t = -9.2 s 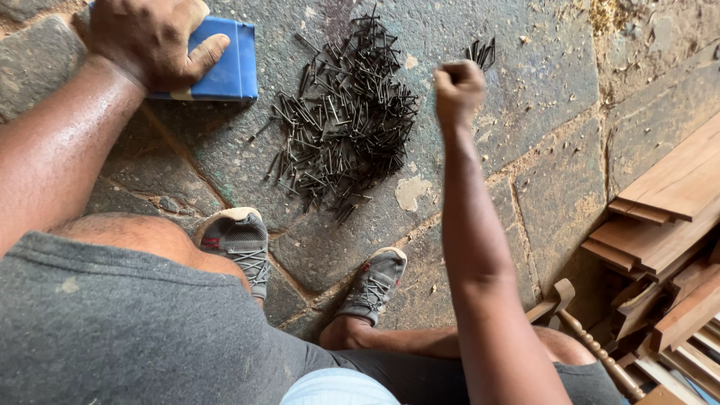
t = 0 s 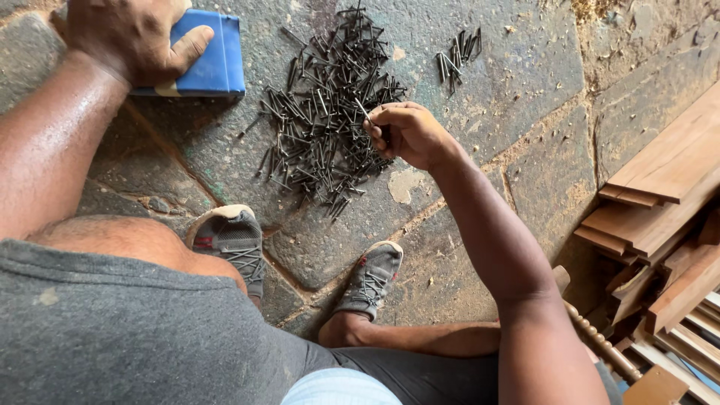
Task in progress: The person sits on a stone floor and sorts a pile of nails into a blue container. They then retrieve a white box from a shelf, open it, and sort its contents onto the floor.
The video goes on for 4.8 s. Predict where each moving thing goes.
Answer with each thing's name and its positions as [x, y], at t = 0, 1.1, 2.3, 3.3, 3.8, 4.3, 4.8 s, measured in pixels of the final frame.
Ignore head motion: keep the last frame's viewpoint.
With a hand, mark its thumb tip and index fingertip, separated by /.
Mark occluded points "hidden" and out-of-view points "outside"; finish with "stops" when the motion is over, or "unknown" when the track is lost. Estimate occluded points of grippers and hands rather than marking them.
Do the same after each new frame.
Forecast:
blue plastic container: [200, 56] [200, 56] [171, 47] [226, 24] [191, 5] outside outside
single nail: [363, 110] [386, 88] [448, 45] hidden hidden hidden hidden
left hand: [213, 30]/[183, 4] [199, 33]/[172, 15] [195, 108]/outside [246, 87]/outside [218, 58]/outside [216, 63]/outside [196, 71]/outside
right hand: [375, 116]/[378, 129] [389, 97]/[393, 101] [454, 49]/[453, 45] [359, 101]/[357, 90] [301, 215]/[271, 203] [250, 139]/[237, 113] [391, 69]/[394, 62]

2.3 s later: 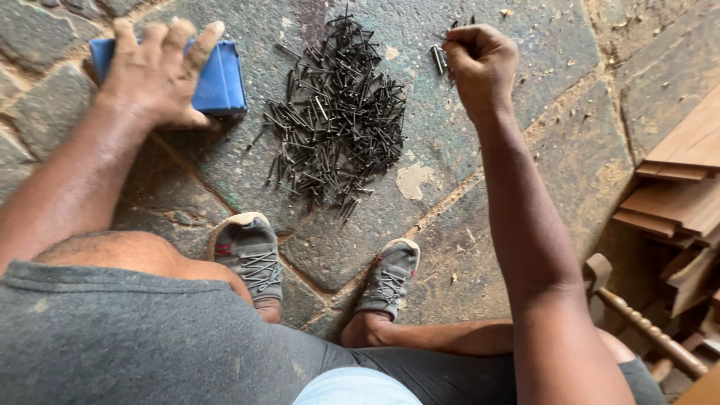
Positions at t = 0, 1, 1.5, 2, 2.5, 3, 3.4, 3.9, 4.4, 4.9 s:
blue plastic container: [186, 77] [226, 48] [196, 37] [189, 22] [176, 34] [171, 74] [173, 102] [177, 81] [180, 61] [205, 54]
left hand: [211, 129]/[214, 26] [252, 103]/[186, 3] [225, 80]/outside [224, 86]/outside [209, 95]/[139, 21] [208, 123]/[158, 71] [208, 139]/[160, 88] [213, 143]/[161, 89] [223, 121]/[166, 52] [238, 109]/[174, 31]
right hand: [448, 40]/[447, 37] [355, 102]/[351, 92] [319, 221]/[289, 212] [263, 152]/[249, 130] [390, 70]/[393, 62] [480, 48]/[485, 41] [472, 46]/[469, 40] [371, 122]/[396, 86] [317, 154]/[333, 95] [326, 143]/[327, 96]

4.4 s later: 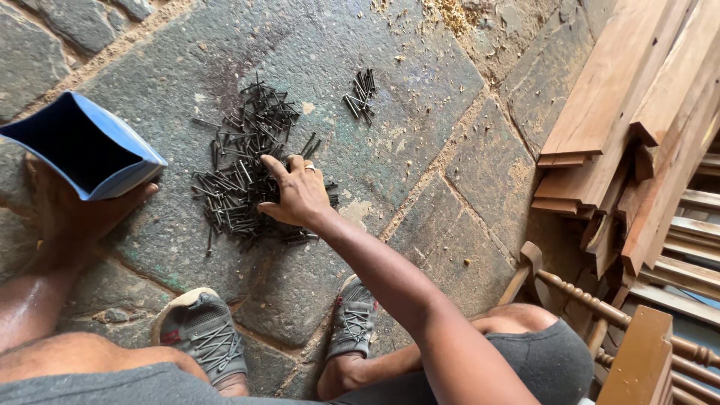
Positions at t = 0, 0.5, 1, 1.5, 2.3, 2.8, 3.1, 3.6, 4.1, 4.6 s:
blue plastic container: [88, 146] [116, 138] [190, 149] [228, 151] [160, 117] [164, 119] [166, 119] [167, 126] [180, 134] [227, 153]
left hand: [149, 197]/[69, 140] [164, 185]/[77, 123] [210, 187]/[142, 123] [241, 179]/[189, 123] [198, 159]/[134, 103] [200, 163]/[130, 105] [201, 162]/[122, 100] [196, 167]/[105, 102] [202, 166]/[128, 113] [239, 186]/[185, 121]
right hand: [257, 210]/[262, 151] [264, 197]/[256, 153] [293, 161]/[290, 133] [262, 157]/[245, 125] [316, 148]/[338, 138] [252, 192]/[296, 157] [224, 217]/[254, 157] [247, 219]/[251, 182] [277, 193]/[273, 184] [274, 124]/[270, 104]

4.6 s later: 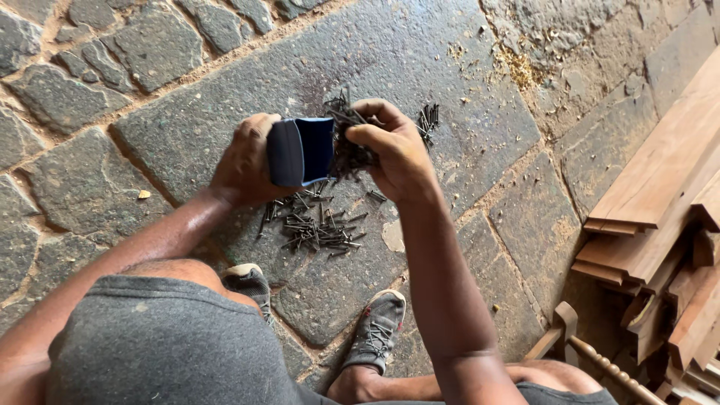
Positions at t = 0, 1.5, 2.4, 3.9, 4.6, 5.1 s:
blue plastic container: [300, 152] [233, 106] [234, 103] [302, 133] [283, 127] [250, 111]
left hand: [301, 184]/[276, 118] [262, 143]/[205, 87] [256, 144]/[207, 87] [303, 170]/[278, 104] [296, 163]/[258, 96] [263, 148]/[227, 91]
right hand: [354, 132]/[353, 115] [352, 121]/[358, 105] [282, 193]/[301, 141] [327, 120]/[326, 101] [394, 124]/[389, 122] [368, 180]/[365, 175]

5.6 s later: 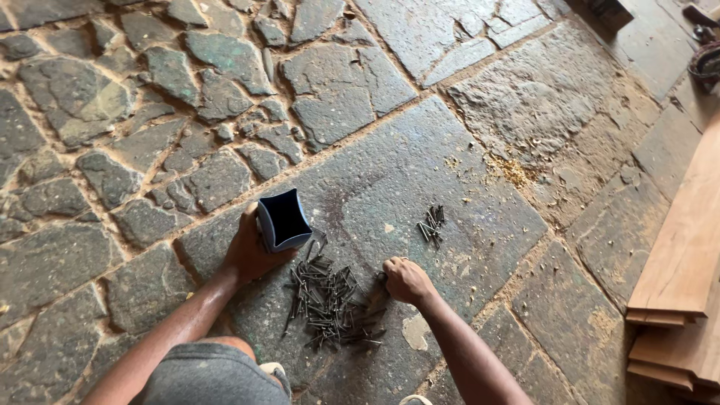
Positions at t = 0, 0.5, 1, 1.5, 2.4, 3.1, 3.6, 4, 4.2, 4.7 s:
blue plastic container: [283, 220] [309, 232] [293, 223] [279, 221] stops
large pile of dark nails: [326, 301] [326, 301] [326, 301] [326, 301] [332, 315] [323, 301] [334, 296] stops
left hand: [295, 254]/[264, 202] [307, 258]/[287, 206] [300, 247]/[283, 211] [289, 254]/[264, 203] stops
right hand: [393, 274]/[392, 272] [343, 234]/[346, 233] [401, 278]/[411, 288] [348, 260]/[348, 249] [319, 300]/[314, 274] [346, 344]/[343, 297] [282, 361]/[265, 330] [310, 330]/[305, 300] [317, 322]/[306, 298] [327, 322]/[316, 293]

